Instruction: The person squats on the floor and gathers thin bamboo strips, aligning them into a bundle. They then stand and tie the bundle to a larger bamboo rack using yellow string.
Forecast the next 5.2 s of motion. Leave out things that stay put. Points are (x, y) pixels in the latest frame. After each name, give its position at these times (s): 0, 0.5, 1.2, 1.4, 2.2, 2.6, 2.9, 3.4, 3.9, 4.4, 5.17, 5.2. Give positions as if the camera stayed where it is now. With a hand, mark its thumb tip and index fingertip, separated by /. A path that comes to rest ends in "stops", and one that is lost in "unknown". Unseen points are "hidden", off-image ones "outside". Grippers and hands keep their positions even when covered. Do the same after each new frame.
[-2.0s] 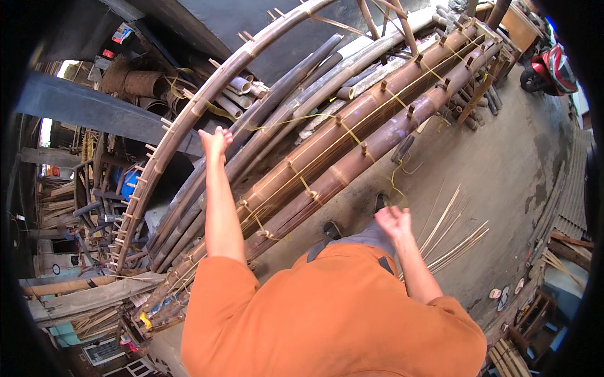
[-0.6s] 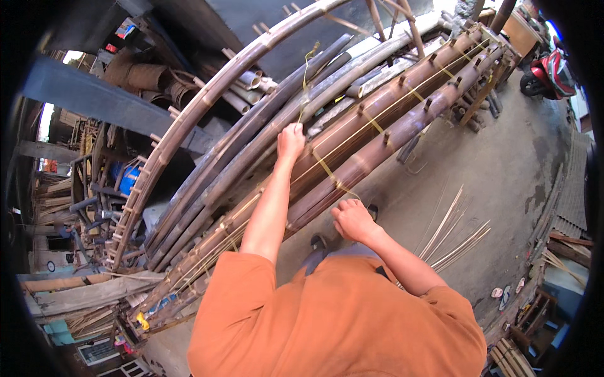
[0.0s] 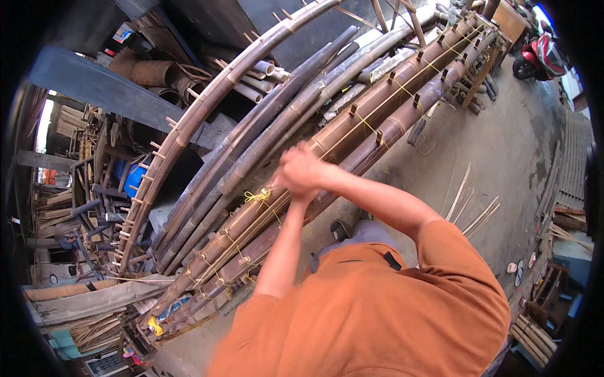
yellow string: (283, 184) (322, 172) (319, 166) (319, 166) (319, 166) (319, 166) (319, 166) (319, 166) (319, 166) (319, 166) hidden hidden
yellow string: (272, 211) (272, 211) (278, 215) (242, 222) (271, 212) (275, 210) stops
yellow string: hidden hidden (235, 237) (236, 238) (238, 241) (239, 242) (206, 256) (237, 255) (236, 244) stops
yellow string: hidden hidden hidden hidden hidden (193, 279) (193, 279) (193, 279) (194, 273) (195, 265) (210, 266) (213, 266)
left hand: (318, 171)/(309, 157) (312, 160)/(314, 161) (277, 213)/(272, 208) (275, 206)/(272, 202) (250, 170)/(254, 171) (231, 224)/(231, 221) (242, 240)/(237, 231) (241, 234)/(244, 233) (228, 197)/(228, 195) (223, 261)/(221, 258) (193, 227)/(198, 227) (194, 224)/(198, 224)
right hand: (281, 181)/(286, 175) (332, 214)/(343, 215) (314, 213)/(309, 215) (227, 231)/(241, 234) (283, 254)/(295, 255) (259, 270)/(254, 267) (207, 253)/(209, 257) (234, 281)/(249, 282) (247, 282)/(249, 276) (181, 277)/(188, 282) (274, 278)/(274, 289) (295, 274)/(290, 286)

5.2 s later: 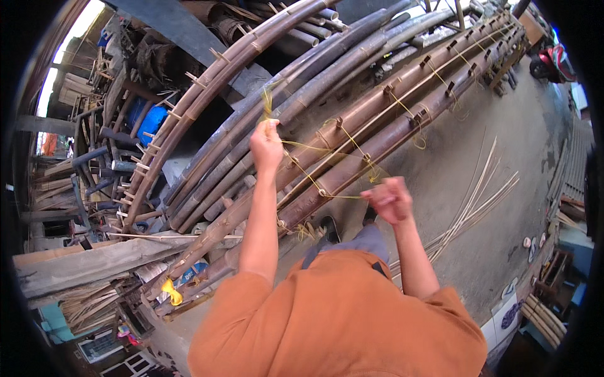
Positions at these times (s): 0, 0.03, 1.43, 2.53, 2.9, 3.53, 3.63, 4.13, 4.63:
long thin bamboo strip: hidden hidden hidden hidden hidden (444, 240) (436, 244) (450, 238) (549, 187)
yellow string: hidden hidden (242, 225) (281, 217) (278, 211) hidden hidden hidden hidden
left hand: (278, 129)/(281, 132) (278, 128)/(278, 130) (273, 209)/(274, 205) (253, 158)/(252, 160) (292, 138)/(285, 130) (425, 226)/(420, 221) (421, 219)/(415, 215) (421, 214)/(410, 206) (452, 196)/(446, 191)
right hand: (398, 184)/(396, 200) (418, 180)/(413, 194) (231, 197)/(250, 208) (317, 253)/(326, 256) (378, 230)/(371, 232) (432, 245)/(430, 245) (429, 248)/(427, 250) (438, 255)/(436, 255) (522, 204)/(518, 201)

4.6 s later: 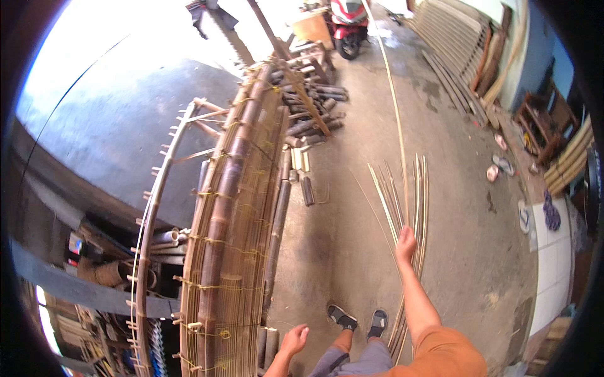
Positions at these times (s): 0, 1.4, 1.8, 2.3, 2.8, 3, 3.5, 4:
long thin bamboo strip: (404, 179) (209, 150) (222, 120) (226, 111) (232, 106) (229, 103) (228, 106) (232, 101)
left hand: (308, 329)/(305, 326) (216, 151)/(211, 151) (238, 105)/(235, 105) (248, 96)/(250, 99) (251, 95)/(250, 98) (249, 92)/(250, 95) (233, 89)/(237, 90) (260, 80)/(257, 83)
right hand: (406, 229)/(403, 228) (313, 145)/(312, 151) (309, 117)/(308, 122) (281, 93)/(281, 98) (235, 90)/(239, 92) (230, 93)/(236, 95) (264, 88)/(274, 88) (271, 56)/(269, 58)

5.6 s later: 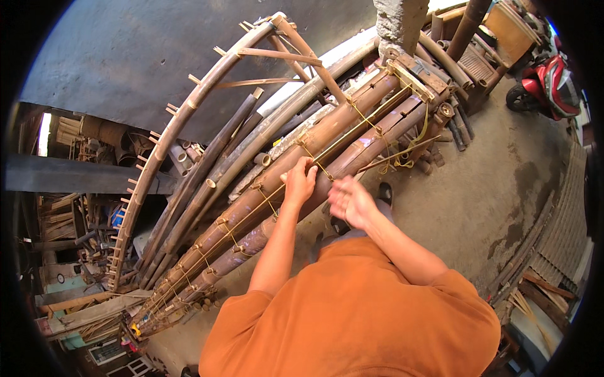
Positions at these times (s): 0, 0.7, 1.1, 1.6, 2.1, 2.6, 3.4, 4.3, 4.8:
long thin bamboo strip: (241, 221) (237, 224) (229, 239) (208, 253) (210, 249) (191, 265) (204, 256) (198, 262) (196, 261)
yellow string: (267, 200) (267, 200) (261, 202) (253, 205) (271, 209) (269, 200) stops
left hand: (316, 167)/(312, 162) (311, 160)/(313, 160) (281, 126)/(281, 126) (271, 194)/(269, 188) (266, 191)/(268, 193) (233, 183)/(235, 184) (231, 224)/(235, 222) (212, 249)/(211, 244) (204, 247)/(209, 247)
right hand: (344, 183)/(334, 188) (324, 210)/(337, 211) (313, 227)/(318, 220) (215, 208)/(222, 209) (282, 249)/(294, 249) (251, 271)/(250, 264) (241, 274)/(253, 274) (170, 261)/(177, 261) (220, 292)/(231, 291)

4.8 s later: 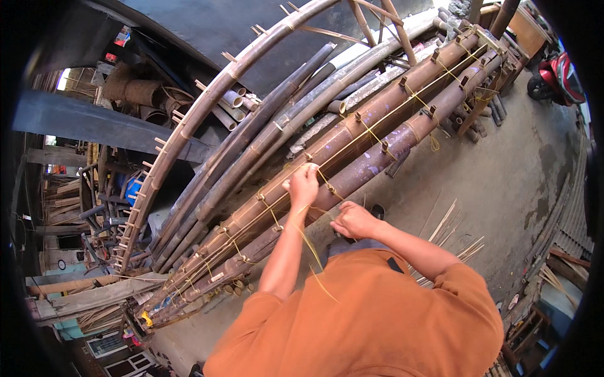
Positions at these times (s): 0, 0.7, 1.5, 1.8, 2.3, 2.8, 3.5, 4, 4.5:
long thin bamboo strip: (283, 196) (279, 199) (283, 196) (283, 196) (276, 189) (293, 191) (303, 179) stops
yellow string: (323, 181) (318, 170) (318, 170) (318, 170) (318, 170) (318, 170) hidden hidden hidden
yellow string: (271, 212) (270, 220) (271, 219) (267, 220) (256, 224) stops
yellow string: hidden (232, 240) (232, 240) (226, 241) (215, 242) (242, 249) (236, 239) stops
yellow string: hidden hidden hidden hidden (216, 262) (216, 262) (218, 258) (200, 262) (209, 262)
left hand: (313, 163)/(316, 167) (272, 205)/(271, 201) (260, 187)/(268, 188) (250, 168)/(251, 166) (239, 233)/(241, 228) (238, 232)/(242, 230) (207, 247)/(209, 244) (214, 255)/(216, 252) (187, 229)/(192, 226)
right hand: (332, 229)/(345, 227) (297, 216)/(291, 223) (286, 261)/(297, 261) (280, 265)/(282, 261) (196, 251)/(203, 251) (255, 282)/(262, 281) (230, 282)/(227, 281) (188, 252)/(198, 249) (215, 301)/(226, 301)

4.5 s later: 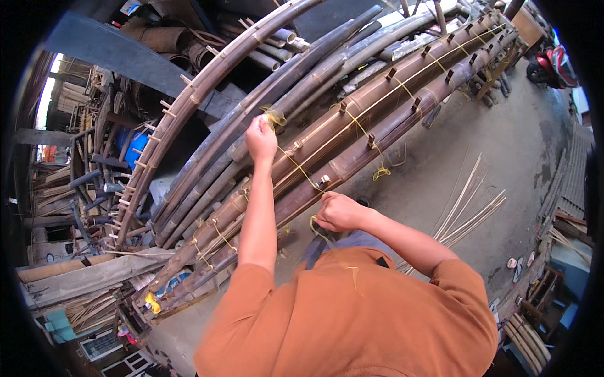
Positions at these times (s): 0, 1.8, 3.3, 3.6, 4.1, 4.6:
yellow string: hidden hidden hidden (206, 256) (192, 257) (210, 262)
left hand: (265, 124)/(268, 125) (236, 163)/(235, 162) (210, 189)/(211, 186) (148, 212)/(145, 208) (207, 254)/(209, 250) (199, 253)/(204, 250)
right hand: (313, 225)/(328, 224) (265, 258)/(273, 253) (240, 274)/(251, 274) (231, 294)/(229, 282) (169, 263)/(177, 260) (217, 291)/(227, 288)

